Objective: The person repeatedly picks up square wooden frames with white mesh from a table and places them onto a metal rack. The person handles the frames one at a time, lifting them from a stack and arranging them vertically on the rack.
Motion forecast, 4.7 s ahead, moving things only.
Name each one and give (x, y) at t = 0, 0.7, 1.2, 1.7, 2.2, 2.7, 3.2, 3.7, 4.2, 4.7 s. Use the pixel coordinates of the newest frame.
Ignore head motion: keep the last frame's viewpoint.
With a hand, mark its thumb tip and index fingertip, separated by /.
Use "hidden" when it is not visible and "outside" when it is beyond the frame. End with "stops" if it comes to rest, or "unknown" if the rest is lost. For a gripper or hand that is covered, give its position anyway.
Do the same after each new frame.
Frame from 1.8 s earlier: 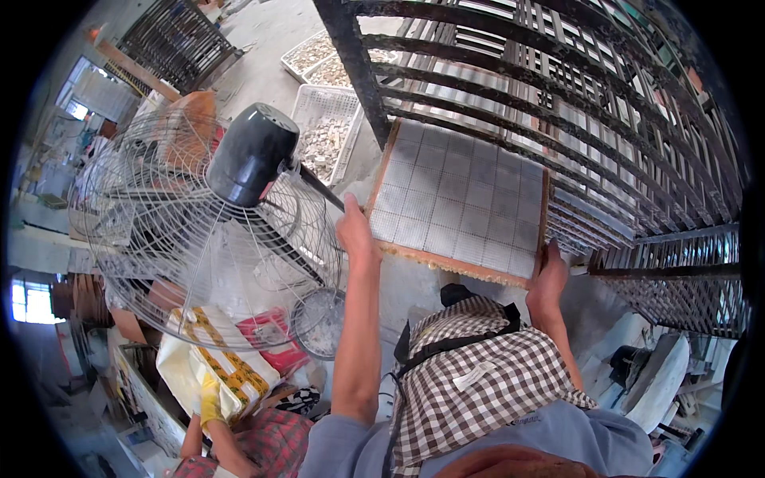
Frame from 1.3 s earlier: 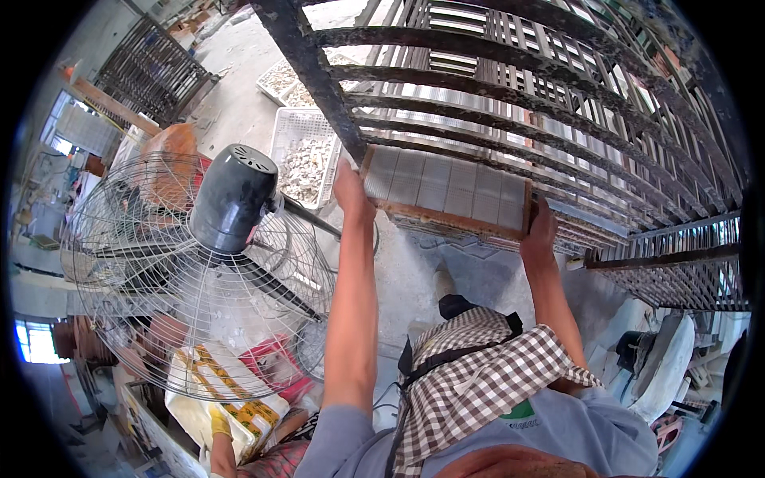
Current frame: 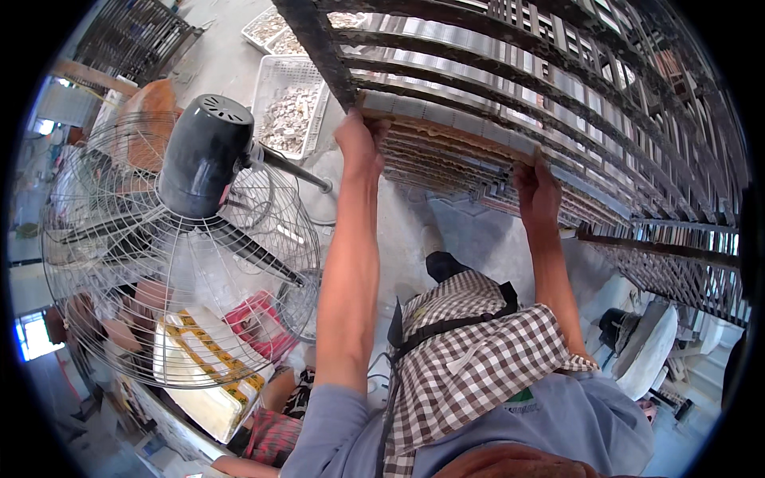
square wooden board with white mesh tiles: (452, 112) (454, 113) (467, 106) hidden hidden hidden hidden hidden hidden hidden
left hand: (360, 100)/(371, 100) (358, 98)/(377, 98) (416, 234)/(424, 240) (411, 262)/(417, 264) (427, 307)/(435, 305) (433, 307)/(439, 303) (421, 327)/(427, 322) (408, 335)/(413, 328) (409, 334)/(414, 329) (409, 340)/(413, 334)
right hand: (541, 159)/(531, 151) (542, 158)/(532, 151) (505, 218)/(493, 220) (471, 245)/(464, 246) (460, 261)/(457, 265) (469, 260)/(466, 262) (451, 275)/(450, 278) (432, 280)/(432, 281) stops

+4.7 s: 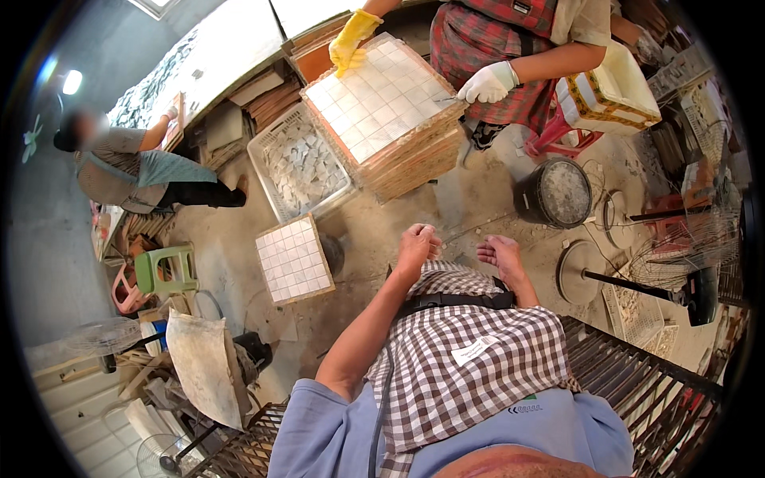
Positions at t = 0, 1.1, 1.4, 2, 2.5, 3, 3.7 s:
left hand: (432, 228)/(435, 231) (435, 230)/(437, 233) (433, 230)/(437, 234) (435, 230)/(439, 233) (435, 231)/(440, 235) (437, 231)/(441, 235) (412, 230)/(416, 234)

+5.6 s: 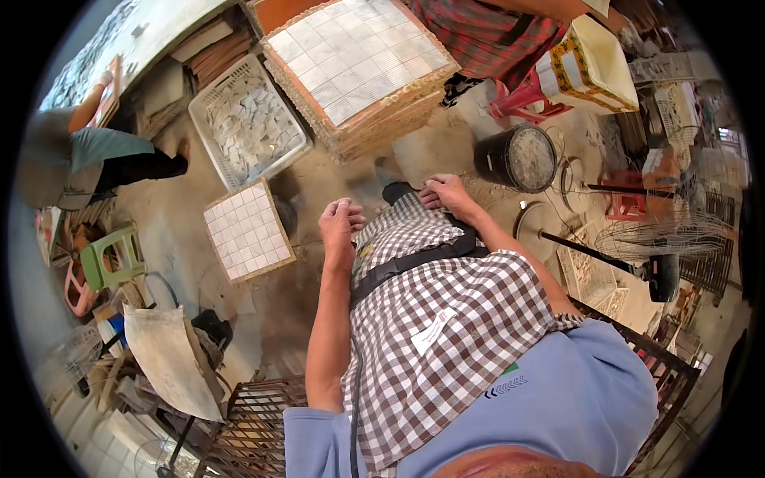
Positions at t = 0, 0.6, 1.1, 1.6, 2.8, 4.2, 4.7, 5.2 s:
square wooden board with white mesh tiles: (356, 55) (356, 55) (356, 55) (356, 55) (346, 76) (359, 97) (354, 94) (362, 75)
left hand: (343, 201)/(350, 200) (347, 203)/(353, 204) (343, 205)/(349, 204) (344, 203)/(350, 202) (323, 180)/(310, 160) (287, 181)/(294, 180) (278, 163)/(294, 159) (263, 178)/(288, 165)
right hand: (427, 180)/(422, 183) (428, 180)/(422, 182) (425, 179)/(420, 182) (427, 179)/(422, 183) (458, 104)/(470, 88) (470, 94)/(458, 103) (465, 69)/(446, 83) (504, 101)/(481, 115)

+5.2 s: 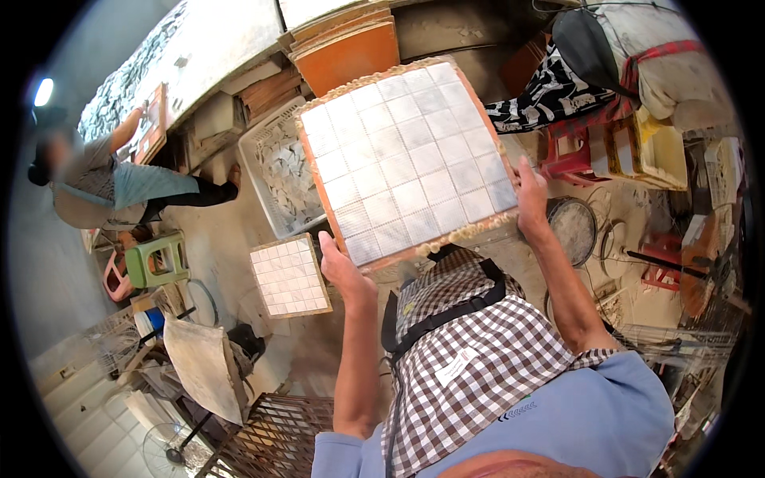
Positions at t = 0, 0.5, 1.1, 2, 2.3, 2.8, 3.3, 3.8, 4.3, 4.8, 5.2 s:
square wooden board with white mesh tiles: (405, 161) (494, 257) (545, 264) (557, 419) (553, 432) (559, 440) (556, 448) (558, 454) (558, 449) (564, 444) (554, 448)
left hand: (321, 236)/(342, 225) (398, 277)/(411, 281) (468, 263)/(474, 265) (603, 372)/(588, 375) (604, 387)/(589, 389) (610, 395)/(595, 398) (609, 415)/(597, 416) (608, 418)/(599, 421) (603, 411)/(592, 412) (601, 412)/(593, 417) (591, 416)/(584, 415)
right hand: (525, 161)/(506, 176) (564, 319)/(548, 310) (583, 332)/(567, 334) (498, 465)/(500, 449) (491, 469)/(494, 455) (497, 474)/(503, 461) outside/(501, 469) outside/(504, 475) outside/(504, 470) (499, 472)/(504, 467) (488, 476)/(495, 469)

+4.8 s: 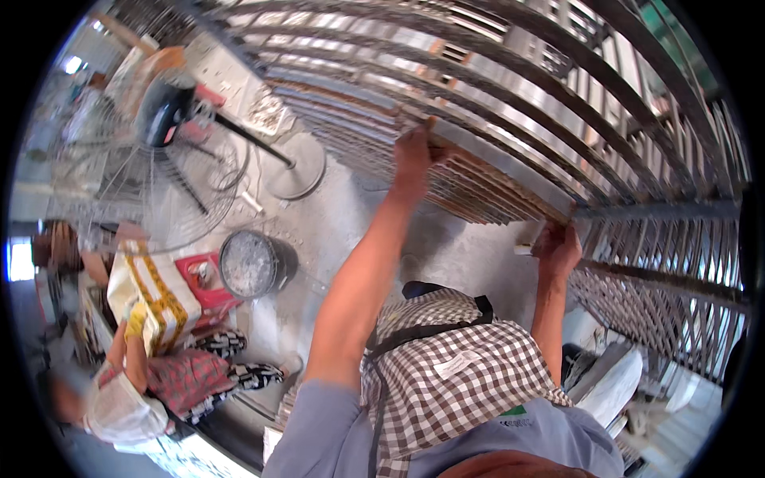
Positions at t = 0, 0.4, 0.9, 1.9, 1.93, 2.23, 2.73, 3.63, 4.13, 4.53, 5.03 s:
left hand: (425, 127)/(440, 131) (440, 125)/(445, 133) (445, 120)/(453, 139) (379, 376)/(385, 371) (380, 377)/(385, 371) (374, 386)/(380, 382) (386, 413)/(397, 406) (372, 418)/(381, 409) (370, 408)/(381, 402) (368, 409)/(379, 402) (375, 413)/(382, 404)
right hand: (573, 227)/(564, 220) (582, 232)/(570, 225) (564, 221)/(569, 210) (393, 367)/(393, 363) (393, 365)/(392, 362) (392, 349)/(387, 349) (395, 371)/(392, 366) (379, 389)/(385, 377) (375, 383)/(383, 368) (372, 390)/(383, 375) (377, 389)/(386, 375)

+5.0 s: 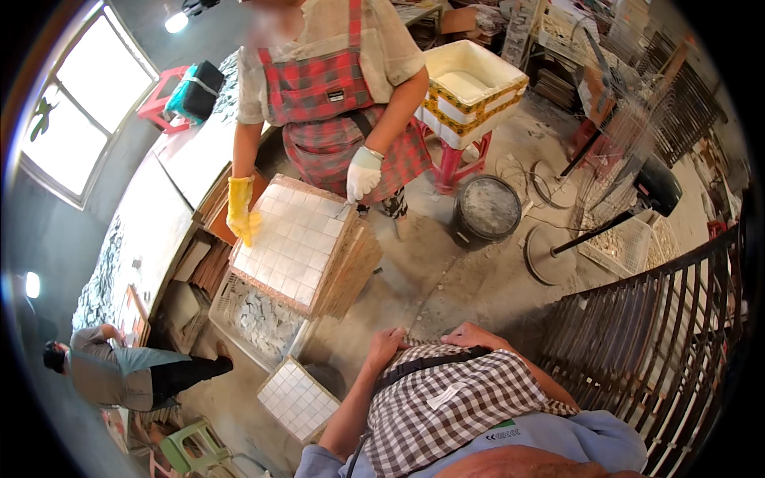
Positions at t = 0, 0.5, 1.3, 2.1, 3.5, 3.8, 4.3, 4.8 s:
square wooden board with white mesh tiles: (290, 243) (290, 243) (290, 243) (290, 243) (290, 243) (290, 243) (310, 280) (314, 283)
left hand: (402, 330)/(405, 335) (401, 334)/(402, 341) (403, 337)/(404, 345) (400, 339)/(402, 344) (351, 339)/(349, 339) (328, 326)/(325, 329) (307, 358)/(314, 362) (289, 356)/(302, 354)
right hand: (446, 339)/(454, 346) (445, 344)/(454, 350) (445, 348)/(456, 353) (443, 348)/(456, 354) (447, 299)/(448, 295) (383, 225)/(388, 204) (363, 257)/(372, 234) (357, 224)/(369, 238)

